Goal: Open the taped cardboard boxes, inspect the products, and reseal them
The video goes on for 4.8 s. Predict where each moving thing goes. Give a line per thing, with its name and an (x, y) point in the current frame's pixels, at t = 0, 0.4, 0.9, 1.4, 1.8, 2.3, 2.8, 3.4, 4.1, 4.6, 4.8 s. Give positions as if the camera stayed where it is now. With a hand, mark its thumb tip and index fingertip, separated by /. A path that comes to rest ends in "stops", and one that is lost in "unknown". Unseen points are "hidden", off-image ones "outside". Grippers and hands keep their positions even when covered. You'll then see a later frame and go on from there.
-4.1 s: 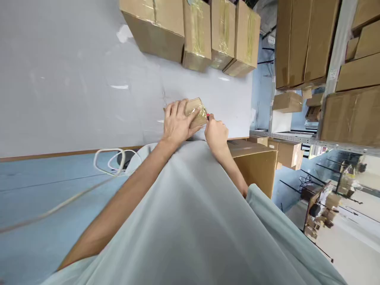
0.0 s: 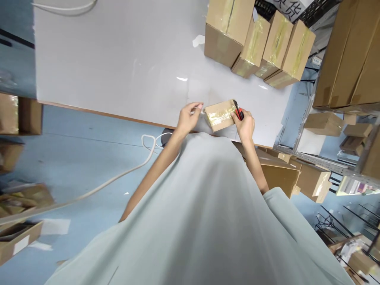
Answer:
small taped cardboard box: (220, 116) (221, 119) (223, 117) (221, 118) (222, 118) (228, 117) (227, 117) (227, 117) (220, 118) (223, 121) (223, 121)
red and black utility knife: (238, 112) (231, 124) (215, 128) (211, 129) (229, 131) (243, 124) (239, 118) (252, 126) (240, 118) (226, 131) (220, 132)
left hand: (203, 106)/(204, 105) (212, 113)/(210, 111) (210, 113)/(211, 112) (208, 111)/(211, 111) (210, 110)/(213, 104) (231, 133)/(235, 115) (230, 131)/(234, 114) (228, 129)/(228, 107) (210, 126)/(210, 113) (208, 130)/(207, 124) (211, 137)/(209, 124)
right hand: (233, 112)/(236, 109) (228, 124)/(227, 120) (216, 129)/(213, 124) (215, 133)/(212, 134) (227, 131)/(225, 127) (240, 124)/(238, 119) (237, 120)/(236, 116) (247, 125)/(246, 122) (233, 118)/(233, 122) (224, 130)/(223, 127) (218, 133)/(216, 133)

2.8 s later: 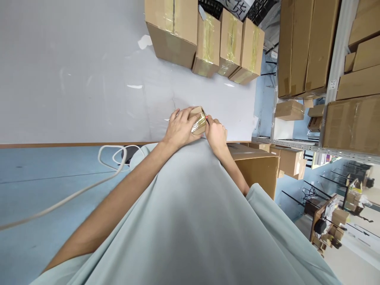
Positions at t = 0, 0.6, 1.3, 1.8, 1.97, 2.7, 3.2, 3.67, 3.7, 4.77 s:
small taped cardboard box: (195, 121) (195, 122) (189, 124) (192, 126) (192, 126) (192, 125) (186, 123) (186, 123) (186, 123) (178, 117)
red and black utility knife: (207, 120) (221, 126) (209, 120) (196, 136) (190, 139) (218, 127) (231, 122) (223, 123) (222, 123) (222, 126)
left hand: (202, 134)/(204, 117) (200, 133)/(195, 111) (180, 133)/(177, 120) (178, 139)/(176, 132) (183, 145)/(177, 132) (186, 143)/(181, 136) (169, 138)/(165, 127) (173, 141)/(158, 112) (174, 141)/(157, 111) (156, 110)/(158, 113)
right hand: (207, 122)/(206, 118) (218, 126)/(217, 122) (203, 121)/(205, 125) (194, 135)/(193, 133) (189, 139)/(188, 140) unknown

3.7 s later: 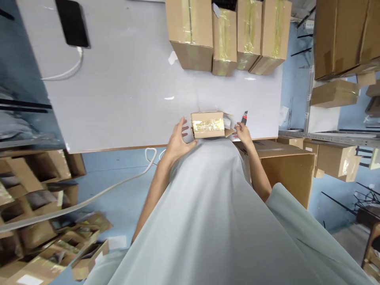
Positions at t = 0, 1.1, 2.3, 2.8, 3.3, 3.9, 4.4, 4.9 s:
small taped cardboard box: (208, 125) (202, 119) (208, 120) (207, 119) (205, 117) (197, 137) stops
white foam wrapping sheet: hidden (207, 119) (216, 118) (214, 117) (207, 109) (184, 102) (151, 119) (175, 118)
small teal book: hidden hidden hidden hidden hidden hidden (166, 94) (206, 92)
left hand: (200, 141)/(185, 115) (185, 114)/(187, 117) (207, 121)/(211, 116) (210, 122)/(210, 117) (194, 119)/(197, 112) (164, 109)/(176, 102) unknown
right hand: (235, 125)/(233, 122) (221, 116)/(220, 112) (229, 117)/(224, 109) (227, 118)/(223, 107) (225, 116)/(222, 106) (208, 98)/(209, 95) (181, 130)/(158, 127) (203, 105)/(210, 89)

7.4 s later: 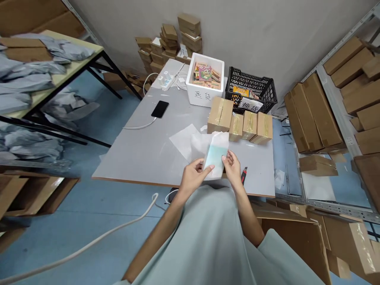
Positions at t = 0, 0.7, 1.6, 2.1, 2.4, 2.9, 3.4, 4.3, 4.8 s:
white foam wrapping sheet: (201, 144) (209, 146) (224, 152) (216, 155) (212, 146) (180, 142) (18, 152) stops
small teal book: (216, 158) (221, 156) (202, 164) (183, 157) (182, 157) (161, 156) (138, 153) (142, 130) (166, 98)
left hand: (215, 164)/(211, 163) (214, 165)/(213, 162) (199, 164)/(198, 161) (179, 158)/(180, 157) (176, 157)/(180, 156) (151, 156)/(162, 155) (136, 152)/(144, 144) (126, 137)/(133, 134) (174, 114)/(167, 110)
right hand: (223, 156)/(223, 152) (227, 155)/(222, 154) (230, 155)/(226, 157) (235, 155)/(232, 153) (224, 146)/(224, 142) (197, 139)/(203, 133) (147, 147)/(145, 134) (146, 139)/(159, 138) unknown

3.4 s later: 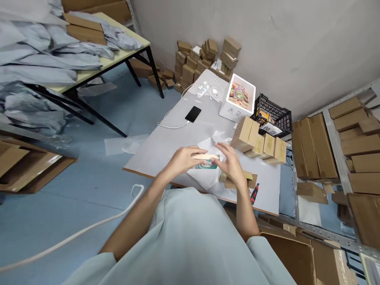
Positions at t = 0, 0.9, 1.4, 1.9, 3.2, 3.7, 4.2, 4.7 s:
small teal book: (205, 160) (224, 146) (247, 131) (242, 118) (222, 122) (226, 119) (249, 124) (240, 129)
left hand: (209, 160)/(207, 153) (216, 151)/(211, 146) (253, 141)/(249, 137) (249, 121)/(243, 115) (226, 100)/(249, 115) (231, 94)/(249, 102) (253, 137)/(249, 128) (244, 141)/(237, 123)
right hand: (213, 156)/(213, 145) (227, 154)/(224, 152) unknown

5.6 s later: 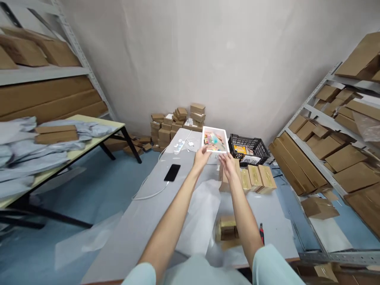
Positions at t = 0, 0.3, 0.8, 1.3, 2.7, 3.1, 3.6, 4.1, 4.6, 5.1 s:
small taped cardboard box: (229, 230) (229, 230) (229, 230) (229, 230) (240, 224) (238, 217) (235, 222) (214, 229) (206, 232) (206, 238)
white foam wrapping sheet: (201, 215) (201, 215) (205, 214) (214, 241) (237, 240) (239, 237) (234, 220) (210, 228) (206, 231) hidden
left hand: (213, 154)/(211, 147) (197, 204)/(194, 201) (206, 235)/(204, 215) (203, 251)/(201, 251) (233, 231)/(236, 220) (233, 231)/(234, 227) (229, 217)/(226, 212) (198, 234)/(198, 231) (190, 211)/(194, 225) (195, 235)/(192, 237)
right hand: (222, 154)/(222, 154) (241, 196)/(240, 194) (265, 236)/(264, 236) (217, 257)/(219, 227) (242, 236)/(238, 232) (245, 217)/(245, 208) (242, 224)/(236, 220) (217, 236)/(213, 224) (219, 213)/(221, 211) (203, 231)/(201, 232)

